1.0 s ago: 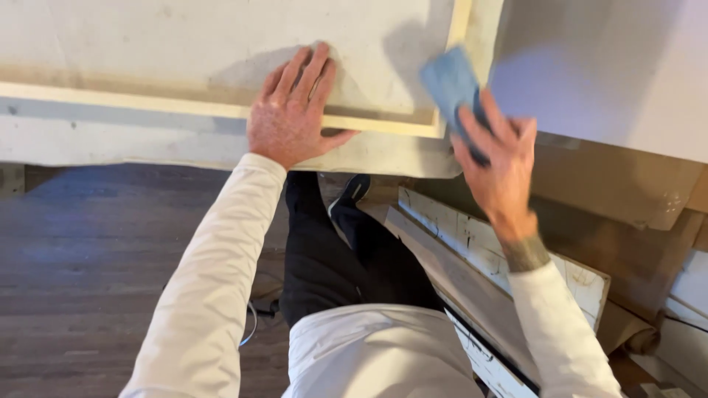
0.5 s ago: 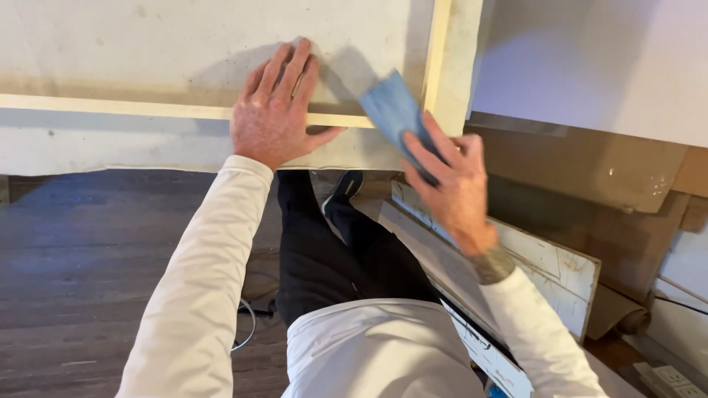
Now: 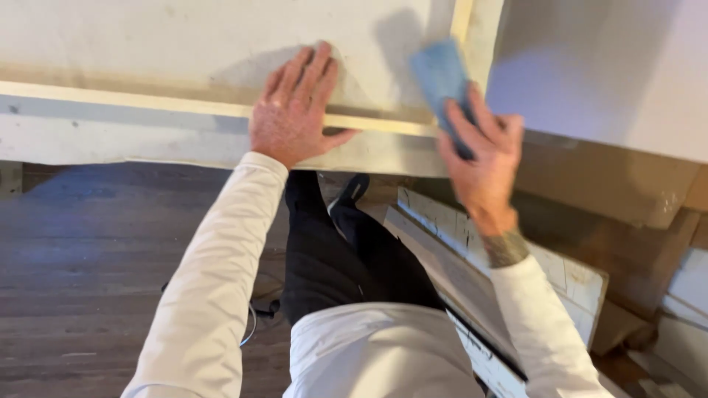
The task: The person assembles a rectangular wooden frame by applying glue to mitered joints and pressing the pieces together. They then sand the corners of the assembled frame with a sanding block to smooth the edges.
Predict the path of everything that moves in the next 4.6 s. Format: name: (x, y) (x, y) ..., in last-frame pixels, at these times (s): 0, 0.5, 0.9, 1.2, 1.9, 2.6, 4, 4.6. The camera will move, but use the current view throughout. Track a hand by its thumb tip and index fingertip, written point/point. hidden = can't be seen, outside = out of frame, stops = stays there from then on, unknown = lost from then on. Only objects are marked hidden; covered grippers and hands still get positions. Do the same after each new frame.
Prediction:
blue sanding block: (449, 96) (448, 131) (464, 117) (464, 115) (445, 87) (413, 97) (415, 127) (408, 116)
right hand: (441, 132)/(448, 111) (440, 162)/(448, 133) (456, 148)/(468, 122) (448, 148)/(459, 120) (435, 132)/(445, 105) (418, 135)/(428, 105) (423, 151)/(425, 121) (420, 140)/(424, 114)

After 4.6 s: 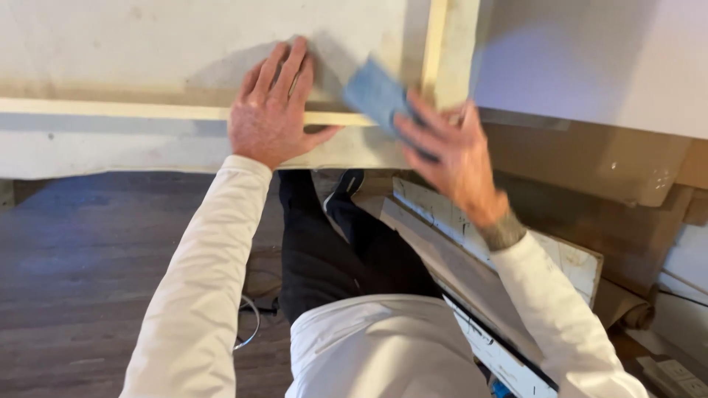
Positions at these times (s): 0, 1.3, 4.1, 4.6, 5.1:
blue sanding block: (392, 108) (408, 151) outside hidden outside
rectangular wooden frame: (334, 118) (332, 116) outside outside outside
left hand: (343, 127)/(309, 52) (342, 129)/(312, 49) (267, 154)/(228, 161) outside outside
right hand: (405, 132)/(407, 106) (441, 183)/(448, 175) outside unknown

